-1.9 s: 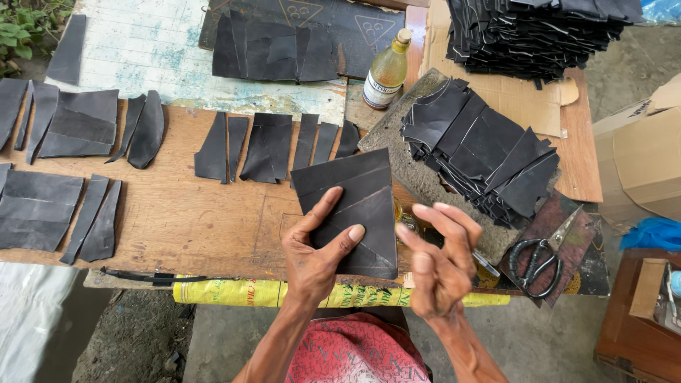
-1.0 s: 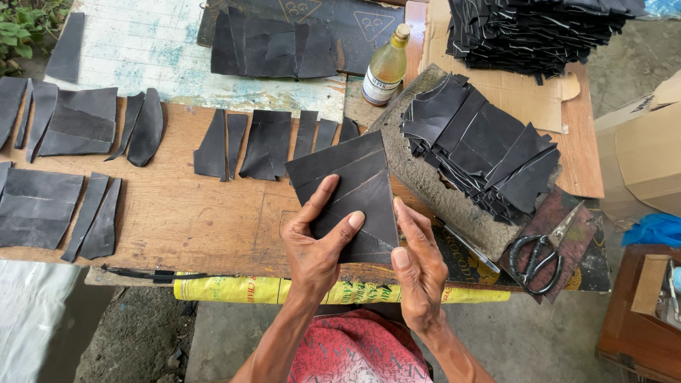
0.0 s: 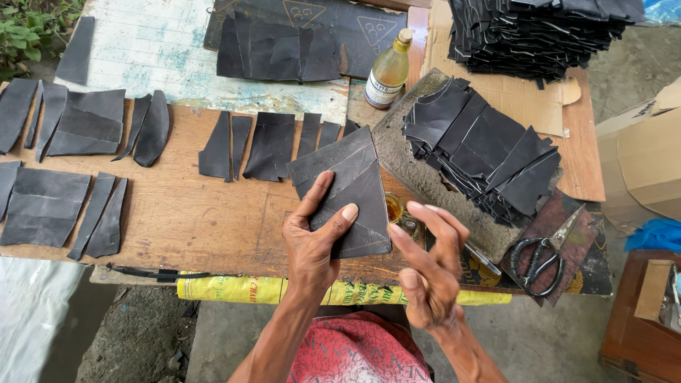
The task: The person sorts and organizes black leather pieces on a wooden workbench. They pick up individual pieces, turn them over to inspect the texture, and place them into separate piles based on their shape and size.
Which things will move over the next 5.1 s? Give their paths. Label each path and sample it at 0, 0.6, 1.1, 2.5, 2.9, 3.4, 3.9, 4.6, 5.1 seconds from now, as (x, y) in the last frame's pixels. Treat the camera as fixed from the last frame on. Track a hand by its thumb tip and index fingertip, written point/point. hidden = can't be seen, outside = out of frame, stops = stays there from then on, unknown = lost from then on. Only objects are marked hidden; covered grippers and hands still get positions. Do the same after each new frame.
square black patchwork leather panel: (344, 191) (354, 229) (325, 201) (366, 200) (374, 210) (377, 208) (375, 203) (367, 194) (361, 185)
left hand: (352, 212)/(333, 174) (351, 243)/(354, 198) (314, 219)/(267, 150) (362, 232)/(356, 223) (366, 245)/(370, 232) (369, 240)/(373, 237) (368, 236)/(365, 219) (362, 228)/(358, 210) (370, 230)/(359, 215)
right hand: (408, 273)/(394, 229) (425, 211)/(422, 177) (408, 234)/(385, 223) (409, 200)/(451, 157) (433, 203)/(435, 173) (435, 209)/(434, 178) (431, 218)/(432, 184) (418, 231)/(420, 201) (416, 233)/(423, 189)

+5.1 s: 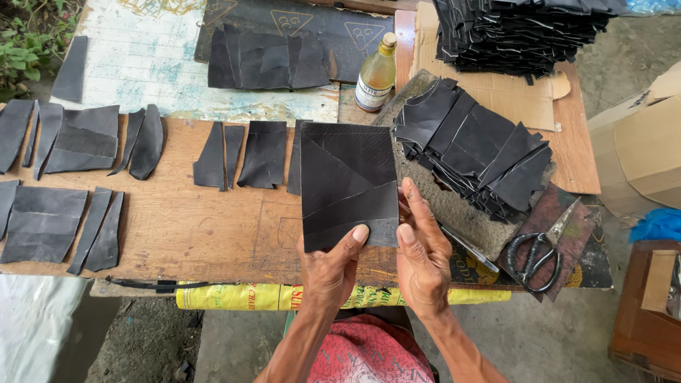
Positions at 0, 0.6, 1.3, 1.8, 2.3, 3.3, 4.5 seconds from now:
square black patchwork leather panel: (349, 185) (346, 183) (334, 178) (331, 178) (337, 182) (367, 264) (125, 58)
left hand: (360, 229)/(348, 215) (358, 226)/(347, 206) (349, 223)/(341, 204) (348, 220)/(341, 207) (347, 221)/(341, 201) (334, 279)/(357, 243) (120, 71)/(99, 80)
right hand: (404, 230)/(409, 186) (401, 235)/(399, 193) (375, 245)/(387, 211) (378, 244)/(384, 219) (390, 267)/(383, 225) (391, 238)/(361, 163) (371, 226)/(375, 182)

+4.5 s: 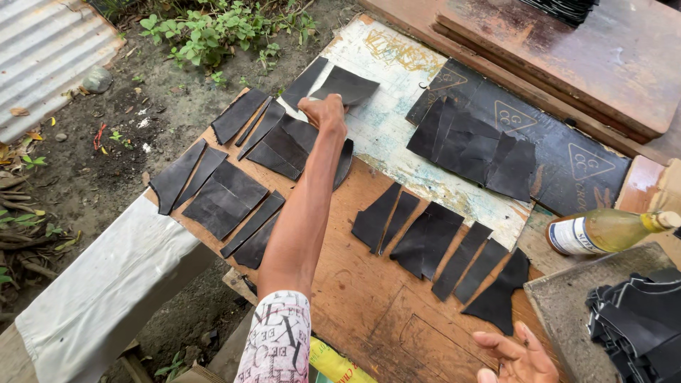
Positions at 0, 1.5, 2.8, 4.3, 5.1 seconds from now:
square black patchwork leather panel: (345, 88) (395, 128) stops
left hand: (335, 97)/(315, 96) (316, 89)/(310, 82) outside outside/(543, 353) outside/(546, 356)
right hand: (490, 365)/(519, 321) (473, 342)/(494, 302) outside outside outside

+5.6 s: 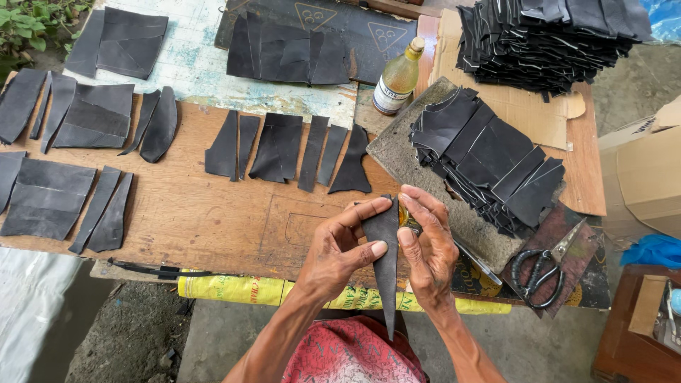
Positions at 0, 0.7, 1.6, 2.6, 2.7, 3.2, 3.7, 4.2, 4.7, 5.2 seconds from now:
long triangular black leather piece: (383, 245) (384, 243) (383, 221) (377, 197) (378, 195) (371, 190) (357, 178) (373, 193) (369, 189) (364, 252)
left hand: (386, 248)/(387, 203) (386, 247)/(386, 201) (387, 227)/(381, 194) (395, 241)/(371, 164) (395, 242)/(371, 165) (392, 233)/(362, 156) (389, 218)/(338, 144) (399, 236)/(365, 157) (387, 221)/(352, 157) (346, 266)/(358, 213)
right hand: (403, 230)/(403, 199) (403, 234)/(403, 199) (402, 252)/(400, 218) (410, 255)/(406, 213) (408, 257)/(404, 213) (401, 266)/(400, 219) (389, 257)/(401, 232) (380, 250)/(397, 216) (398, 245)/(410, 230) (432, 226)/(434, 195)

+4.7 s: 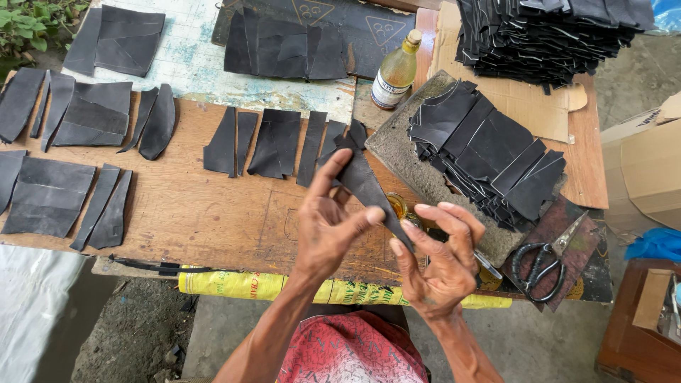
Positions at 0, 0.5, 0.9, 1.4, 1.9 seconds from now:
long triangular black leather piece: (364, 183) (360, 246) (364, 237) (372, 245) (387, 252)
left hand: (381, 215)/(347, 151) (341, 260)/(354, 207) (354, 251)/(372, 225) (368, 248)/(378, 212) (385, 263)/(391, 201)
right hand: (393, 239)/(404, 223) (426, 219)/(429, 189) (415, 223)/(396, 216) (419, 227)/(395, 221) (409, 220)/(414, 184)

